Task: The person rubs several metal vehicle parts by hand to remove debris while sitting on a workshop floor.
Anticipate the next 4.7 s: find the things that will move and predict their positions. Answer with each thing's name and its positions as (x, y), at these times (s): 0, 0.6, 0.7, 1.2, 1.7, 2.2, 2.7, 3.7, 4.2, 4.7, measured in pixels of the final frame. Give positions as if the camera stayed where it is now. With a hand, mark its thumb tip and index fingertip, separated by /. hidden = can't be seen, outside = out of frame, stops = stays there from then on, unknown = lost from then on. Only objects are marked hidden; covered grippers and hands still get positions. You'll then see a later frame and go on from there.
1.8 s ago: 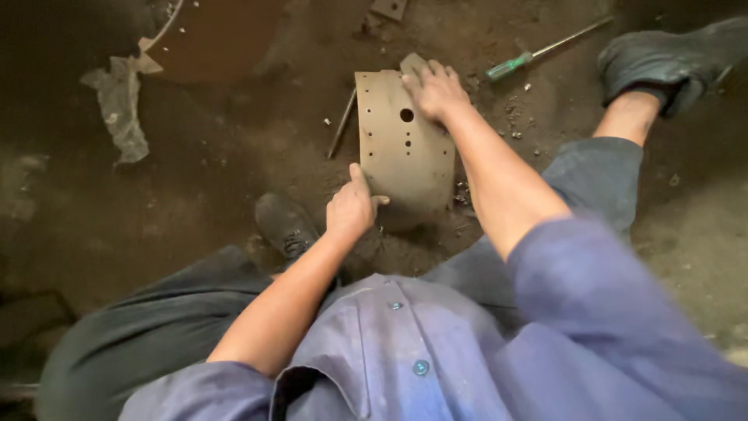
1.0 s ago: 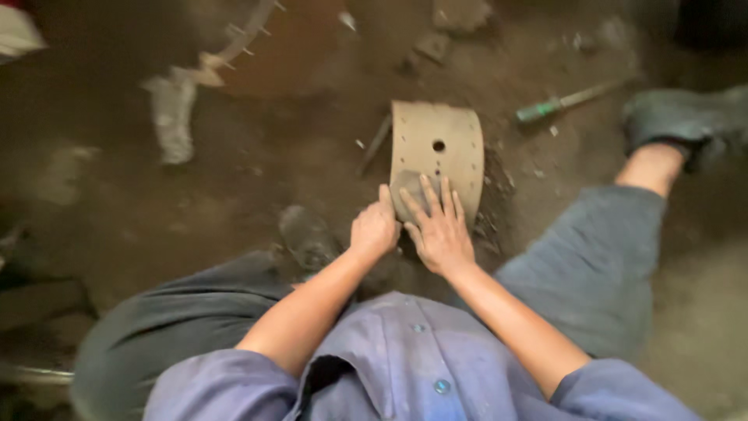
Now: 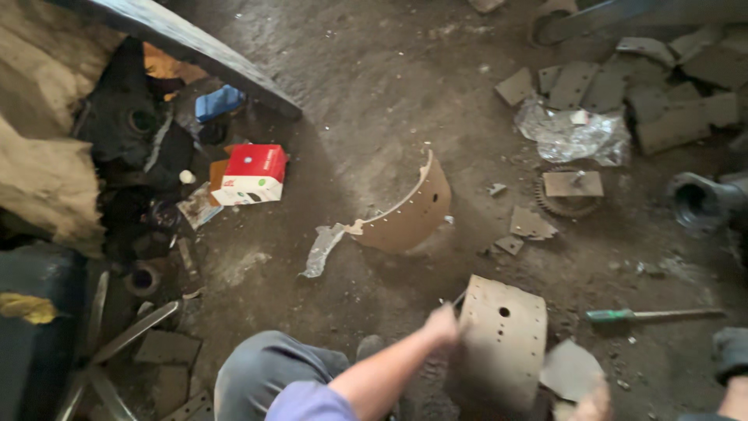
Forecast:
curved metal brake shoe with holes: (499, 345) (490, 319) (496, 312) (504, 320) (515, 343) (501, 324) (493, 320) (459, 329) (472, 341) (463, 353)
folded gray sandpaper piece: (570, 371) (567, 338) (581, 331) (548, 271) (507, 272) (482, 350) hidden hidden (513, 399) (517, 310)
left hand: (473, 321)/(453, 315) (457, 300)/(460, 305) (454, 311)/(459, 315) (500, 360)/(504, 360) (516, 308)/(485, 280) (467, 282)/(451, 283) (458, 270)/(447, 264) (410, 288)/(413, 294) (428, 292)/(430, 297) (432, 305)/(434, 311)
right hand: (565, 343)/(575, 339) (549, 347)/(556, 342) (568, 338)/(578, 317) (552, 280)/(556, 272) (517, 273)/(519, 266) (471, 378)/(482, 333) (544, 338)/(534, 334) (522, 353)/(514, 341) (529, 359)/(512, 352) (498, 340)/(492, 323)

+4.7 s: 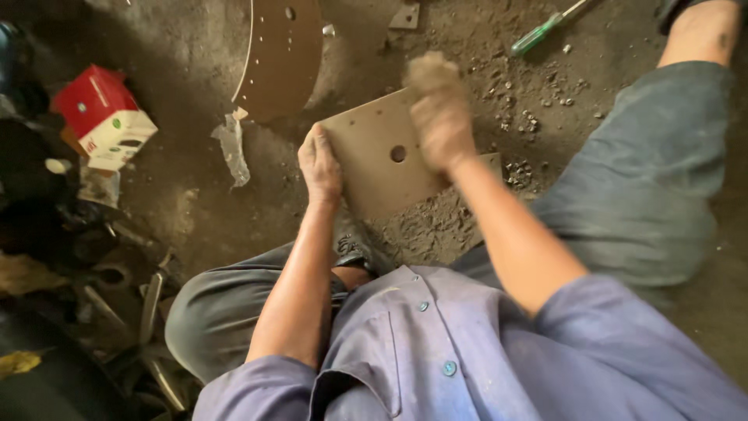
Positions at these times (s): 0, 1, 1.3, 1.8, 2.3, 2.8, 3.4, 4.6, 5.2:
curved metal brake shoe with holes: (383, 154) (377, 152) (373, 167) (377, 157) (368, 159) (367, 149) (369, 137) (376, 152) (369, 151)
folded gray sandpaper piece: (430, 77) (440, 80) (412, 79) (417, 84) (421, 88) (437, 94) (407, 106) (449, 103) (436, 93)
left hand: (320, 129)/(335, 135) (299, 137)/(314, 147) (296, 145)/(309, 163) (293, 144)/(305, 164) (294, 146)/(307, 167) (286, 142)/(307, 151) (281, 146)/(302, 145) (287, 145)/(306, 157) (287, 143)/(303, 162)
right hand: (425, 121)/(418, 110) (437, 101)/(426, 94) (432, 103)/(425, 90) (446, 102)/(440, 81) (426, 112)/(431, 86) (415, 110)/(426, 77) (388, 123)/(423, 85) (434, 99)/(446, 79) (430, 98)/(428, 74)

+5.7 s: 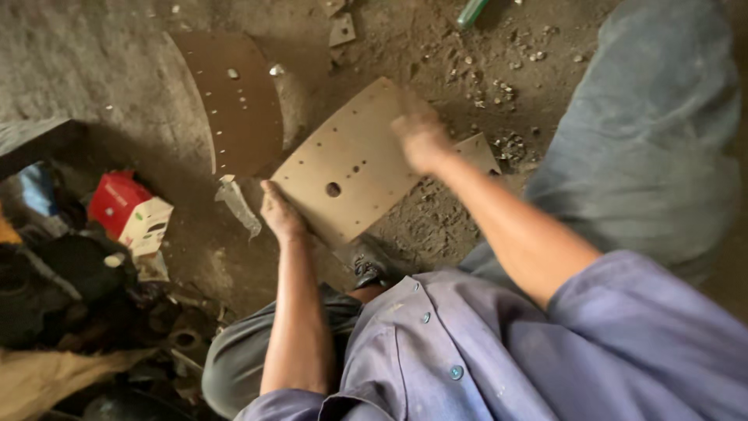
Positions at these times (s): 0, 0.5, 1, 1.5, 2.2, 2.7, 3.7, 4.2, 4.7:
curved metal brake shoe with holes: (348, 161) (371, 156) (397, 160) (381, 134) (391, 102) (382, 147) (386, 148) (377, 153) (387, 147)
folded gray sandpaper piece: (409, 108) (378, 85) hidden hidden hidden (451, 69) (428, 61) (415, 56) (380, 103)
left hand: (265, 182)/(286, 177) (278, 158)/(301, 160) (312, 152)/(315, 143) (308, 126)/(335, 128) (359, 128)/(354, 126) (305, 138)/(326, 155) (307, 136)/(331, 152) (294, 152)/(337, 142) (311, 147)/(326, 161)
right hand: (394, 121)/(404, 102) (360, 129)/(369, 78) (411, 81)/(404, 61) (413, 68)/(410, 53) (364, 148)/(353, 118) (447, 96)/(438, 99) (470, 77)/(467, 88) (413, 104)/(407, 86) (385, 133)/(380, 95)

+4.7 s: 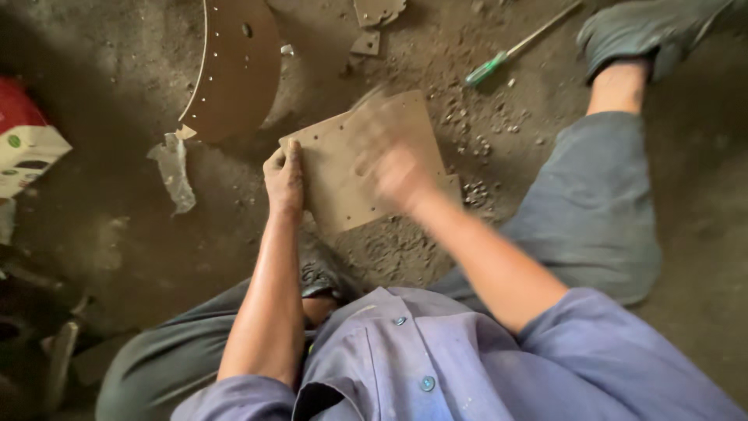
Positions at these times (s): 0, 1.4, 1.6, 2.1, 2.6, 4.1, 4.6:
curved metal brake shoe with holes: (365, 160) (350, 149) (366, 148) (378, 151) (387, 166) (387, 160) (379, 160)
folded gray sandpaper piece: (372, 119) (447, 191) (345, 178) (399, 149) (448, 123) (401, 146) hidden
left hand: (293, 140)/(302, 159) (274, 155)/(293, 157) (284, 143)/(303, 148) (309, 130)/(323, 145) (296, 139)/(334, 146) (306, 129)/(344, 133) (316, 119)/(323, 129)
right hand: (370, 146)/(373, 113) (426, 141)/(414, 130) (355, 208)/(346, 181) (434, 113)/(424, 122) (423, 132)/(417, 124) (397, 184)/(390, 161) (425, 151)/(411, 146)

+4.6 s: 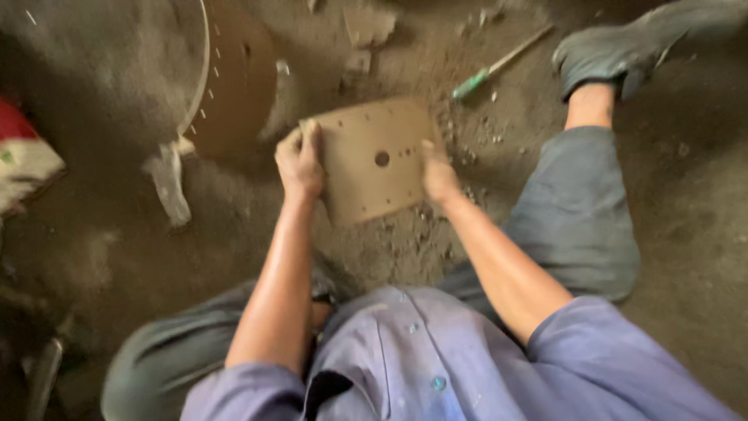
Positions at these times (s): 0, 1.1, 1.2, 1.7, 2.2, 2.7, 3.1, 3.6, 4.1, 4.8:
curved metal brake shoe with holes: (374, 159) (398, 165) (396, 157) (382, 156) (384, 168) (375, 151) (374, 155) (371, 152) (379, 158) (391, 145)
folded gray sandpaper piece: hidden hidden hidden hidden (420, 111) (325, 115) (449, 144) (440, 125) (429, 102) (339, 129)
left hand: (312, 118)/(319, 128) (323, 144)/(315, 119) (323, 121)/(333, 129) (310, 117)/(333, 142) (318, 137)/(336, 159) (279, 132)/(330, 131) (309, 129)/(333, 140) (302, 114)/(326, 137) (309, 122)/(344, 138) (301, 132)/(339, 117)
right hand: (418, 151)/(405, 146) (430, 132)/(421, 120) (433, 127)/(427, 118) (420, 134)/(413, 136) (415, 125)/(422, 93) (337, 179)/(321, 140) (443, 125)/(429, 135) (433, 134)/(431, 125) (409, 130)/(412, 111) (328, 169)/(315, 128)

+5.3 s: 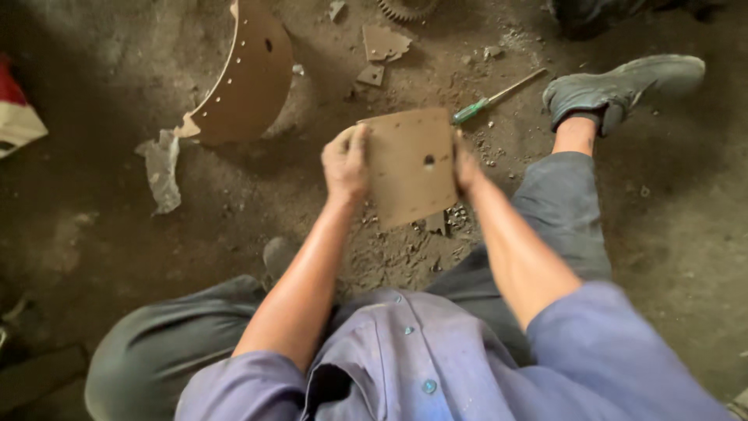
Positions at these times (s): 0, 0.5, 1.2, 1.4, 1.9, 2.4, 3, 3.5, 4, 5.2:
curved metal brake shoe with holes: (409, 167) (397, 155) (390, 158) (384, 159) (369, 178) (377, 170) (378, 170) (381, 162) (390, 173) (416, 154)
folded gray sandpaper piece: (415, 170) (449, 199) (438, 202) (367, 152) (427, 139) hidden hidden (441, 203) (445, 124) (458, 168)
left hand: (360, 123)/(364, 129) (342, 120)/(351, 135) (319, 123)/(325, 129) (316, 131)/(329, 145) (310, 146)/(319, 158) (304, 141)/(318, 156) (312, 137)/(326, 151) (311, 133)/(323, 141) (324, 134)/(334, 149) (408, 184)/(392, 128)
right hand: (452, 129)/(432, 138) (459, 161)/(443, 167) (450, 156)/(430, 158) (384, 178)/(375, 165) (416, 146)/(422, 131) (430, 138)/(428, 130) (422, 178)/(430, 159) (443, 154)/(436, 164) (417, 138)/(395, 153) (474, 161)/(465, 162)

